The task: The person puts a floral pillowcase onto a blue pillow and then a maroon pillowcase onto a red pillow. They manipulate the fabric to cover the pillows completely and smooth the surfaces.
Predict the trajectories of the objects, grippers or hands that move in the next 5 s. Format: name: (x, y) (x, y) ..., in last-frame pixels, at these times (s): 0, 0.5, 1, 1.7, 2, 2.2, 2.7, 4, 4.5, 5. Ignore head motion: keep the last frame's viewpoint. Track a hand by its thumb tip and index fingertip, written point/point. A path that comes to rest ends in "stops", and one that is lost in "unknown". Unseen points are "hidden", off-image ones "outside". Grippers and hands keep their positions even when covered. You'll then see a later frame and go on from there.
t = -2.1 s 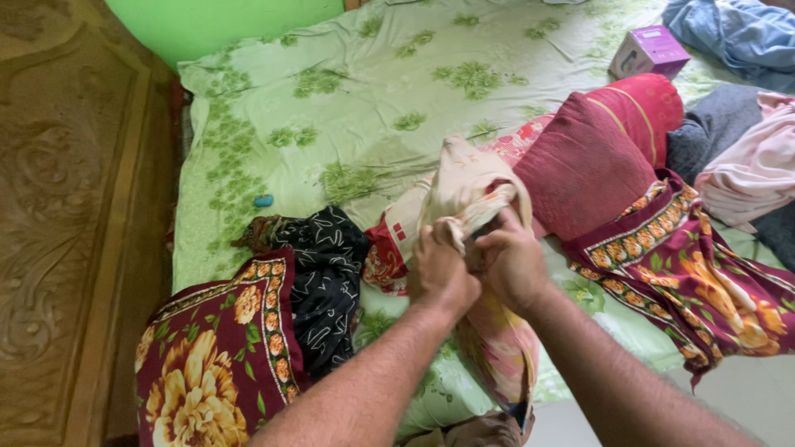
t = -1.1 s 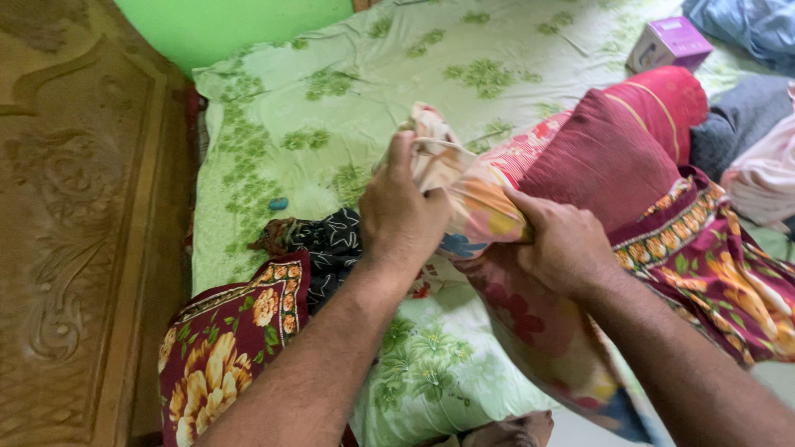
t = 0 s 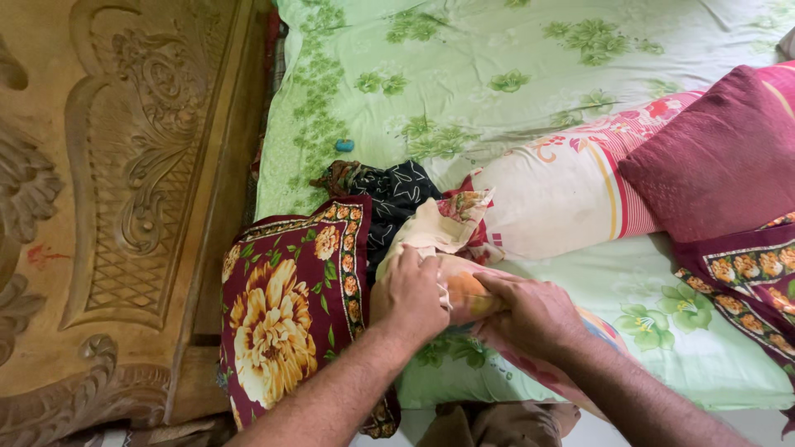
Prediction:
cream floral pillowcase: (435, 232) (443, 226) (442, 158) (602, 288) (573, 322) (563, 326) (533, 314) (678, 124) (676, 175) outside
blue and pink flowered pillow: (515, 325) (533, 325) (624, 313) (781, 426) (704, 433) (663, 443) outside (778, 392) (753, 415) (751, 340)
left hand: (443, 295)/(434, 260) (420, 303)/(424, 284) (528, 201)/(536, 110) (643, 202)/(643, 184) (680, 260)/(676, 258) (688, 253)/(662, 232) (620, 214)/(589, 220) outside outside (529, 142)/(489, 117)
right hand: (482, 325)/(475, 272) (480, 347)/(480, 287) (610, 226)/(621, 158) (784, 342)/(782, 243) (694, 390)/(732, 255) (672, 370)/(729, 224) (686, 365)/(640, 288) outside outside outside

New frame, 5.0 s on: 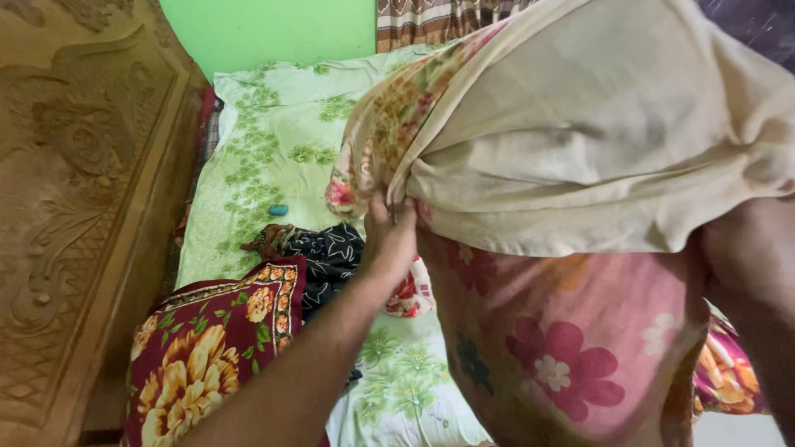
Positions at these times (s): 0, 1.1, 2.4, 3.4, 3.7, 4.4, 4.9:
cream floral pillowcase: (559, 143) (558, 162) (407, 189) (417, 203) (396, 173) (441, 218) (454, 235)
blue and pink flowered pillow: (565, 329) (571, 338) (422, 350) (502, 355) (474, 336) (491, 362) (463, 365)
left hand: (413, 194)/(383, 175) (364, 203)/(415, 211) (434, 193)/(427, 214) (521, 255)/(520, 256) (492, 249)/(475, 210) (486, 305)/(476, 293) (423, 239)/(429, 267)
right hand: (655, 173)/(656, 159) (702, 184)/(689, 161) (424, 281)/(472, 239) (492, 251)/(504, 192) (479, 219)/(480, 189) (518, 257)/(500, 258) (501, 287)/(499, 263)

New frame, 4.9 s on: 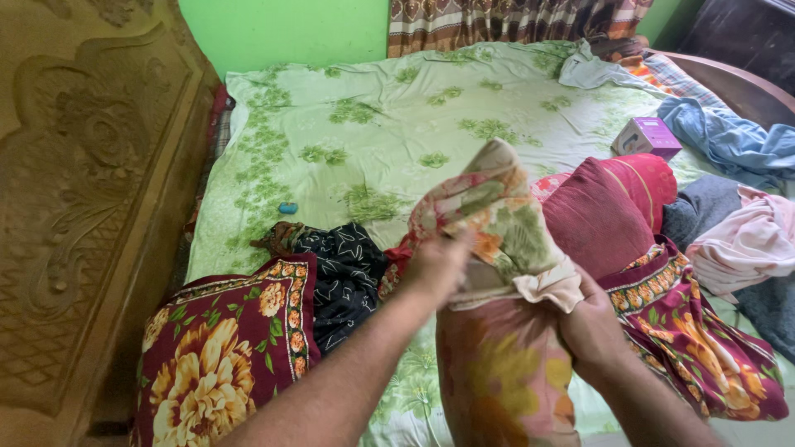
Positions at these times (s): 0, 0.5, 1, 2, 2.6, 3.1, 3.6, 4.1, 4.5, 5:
cream floral pillowcase: (497, 230) (466, 255) (424, 284) (489, 250) (502, 236) (531, 205) (505, 206) (549, 154) (531, 204) (514, 230)
blue and pink flowered pillow: (507, 360) (484, 380) (457, 392) (547, 377) (569, 378) (572, 363) (557, 369) (560, 329) (524, 332) (509, 345)
left hand: (469, 233)/(471, 262) (472, 171)/(469, 162) (498, 170)/(472, 135) (470, 192)/(479, 158) (403, 104)/(365, 82) (461, 127)/(454, 125) (435, 69)/(401, 55) (407, 215)/(446, 224) (400, 209)/(426, 216) (401, 224)/(407, 224)
right hand: (545, 282)/(540, 259) (490, 318)/(531, 256) (458, 337)/(457, 273) (566, 300)/(553, 252) (596, 297)/(579, 260) (623, 275)/(608, 247) (613, 286)/(598, 251) (671, 246)/(659, 224) (627, 294)/(618, 282) (596, 333)/(580, 329)

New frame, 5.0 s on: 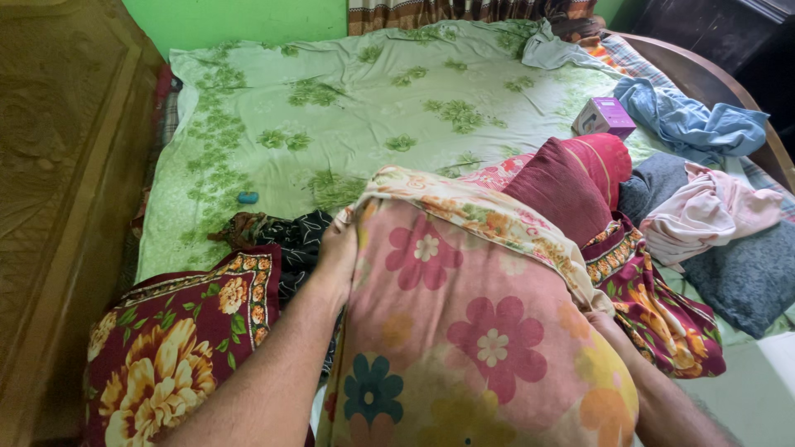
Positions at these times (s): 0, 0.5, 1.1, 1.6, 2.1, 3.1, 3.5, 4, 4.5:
cream floral pillowcase: (484, 217) (475, 225) (435, 271) (439, 317) (422, 311) (395, 277) (369, 259) (384, 259) (554, 310)
blue and pink flowered pillow: (478, 335) (478, 346) (444, 370) (443, 410) (436, 403) (462, 338) (463, 313) (468, 331) (413, 332)
left hand: (366, 212)/(373, 212) (391, 242)/(385, 253) (328, 318)/(346, 295) (335, 386)/(347, 375) (338, 365)/(335, 351) (351, 303)/(351, 305) (348, 278)/(345, 282) (345, 281)/(349, 288) (347, 294)/(353, 307)
right hand: (564, 320)/(549, 316) (573, 295)/(559, 294) (544, 320)/(535, 302) (546, 396)/(539, 361) (533, 355)/(525, 334) (537, 295)/(528, 293) (527, 277)/(517, 277) (518, 295)/(503, 293) (536, 250)/(512, 248)

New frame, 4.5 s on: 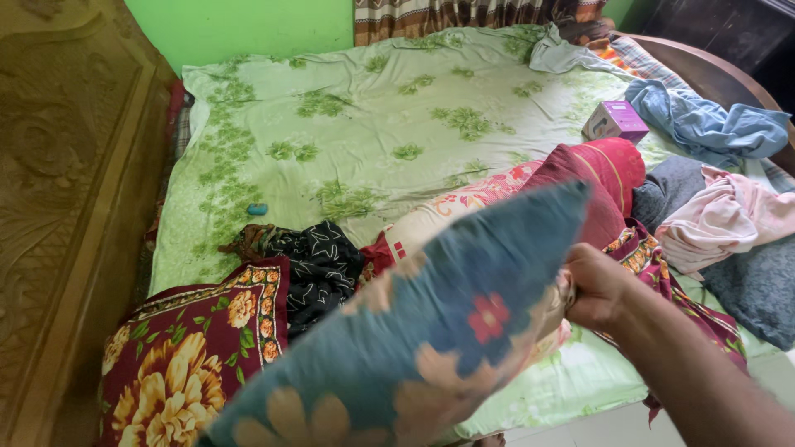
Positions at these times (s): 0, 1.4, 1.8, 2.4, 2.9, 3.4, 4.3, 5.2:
cream floral pillowcase: (556, 317) (380, 334) (394, 295) (310, 301) (330, 325) (345, 326) (399, 170) (391, 219)
blue and pink flowered pillow: (416, 341) (475, 393) (490, 389) (421, 395) (419, 381) (451, 383) (490, 336) (498, 340)
left hand: (351, 303)/(358, 317) (349, 335)/(356, 351) (391, 285)/(392, 288) (381, 301)/(379, 304) (426, 329)/(417, 332) (438, 326)/(434, 323) (533, 233)/(522, 196) (485, 167)/(493, 184)
right hand: (535, 257)/(511, 255) (558, 351)/(531, 365) (621, 368)/(611, 375) (489, 390)/(464, 368) (436, 406)/(444, 384) (455, 424)/(463, 351) (474, 263)/(484, 239) (491, 240)/(491, 246)

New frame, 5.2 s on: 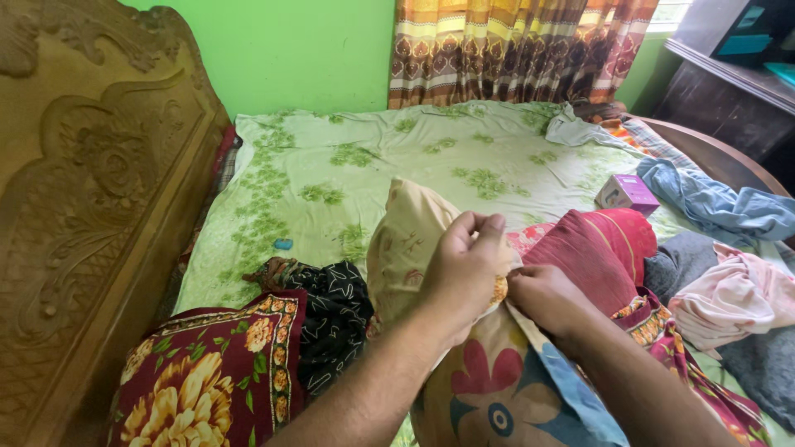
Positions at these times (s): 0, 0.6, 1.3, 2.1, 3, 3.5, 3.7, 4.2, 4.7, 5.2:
cream floral pillowcase: (410, 255) (395, 266) (388, 265) (416, 302) (367, 358) (379, 362) (378, 363) (392, 371) (427, 422) (387, 443)
blue and pink flowered pillow: (503, 379) (489, 357) (472, 350) (494, 353) (444, 367) (456, 365) (457, 355) (471, 348) (554, 364) (522, 368)
left hand: (497, 214)/(504, 230) (439, 208)/(448, 224) (489, 214)/(472, 211) (483, 270)/(479, 301) (436, 344)/(424, 341) (432, 417)/(418, 409) (418, 404)/(420, 420) (435, 377)/(429, 393) (551, 349)/(524, 354) (474, 379)/(434, 378)
right hand: (502, 284)/(501, 290) (485, 417)/(527, 324) (461, 280)/(495, 253) (492, 262)/(523, 261) (432, 409)/(472, 354) (439, 389)/(472, 354) (440, 378)/(471, 353) (454, 392)/(478, 362) (469, 354)/(450, 369) (456, 361)/(444, 375)

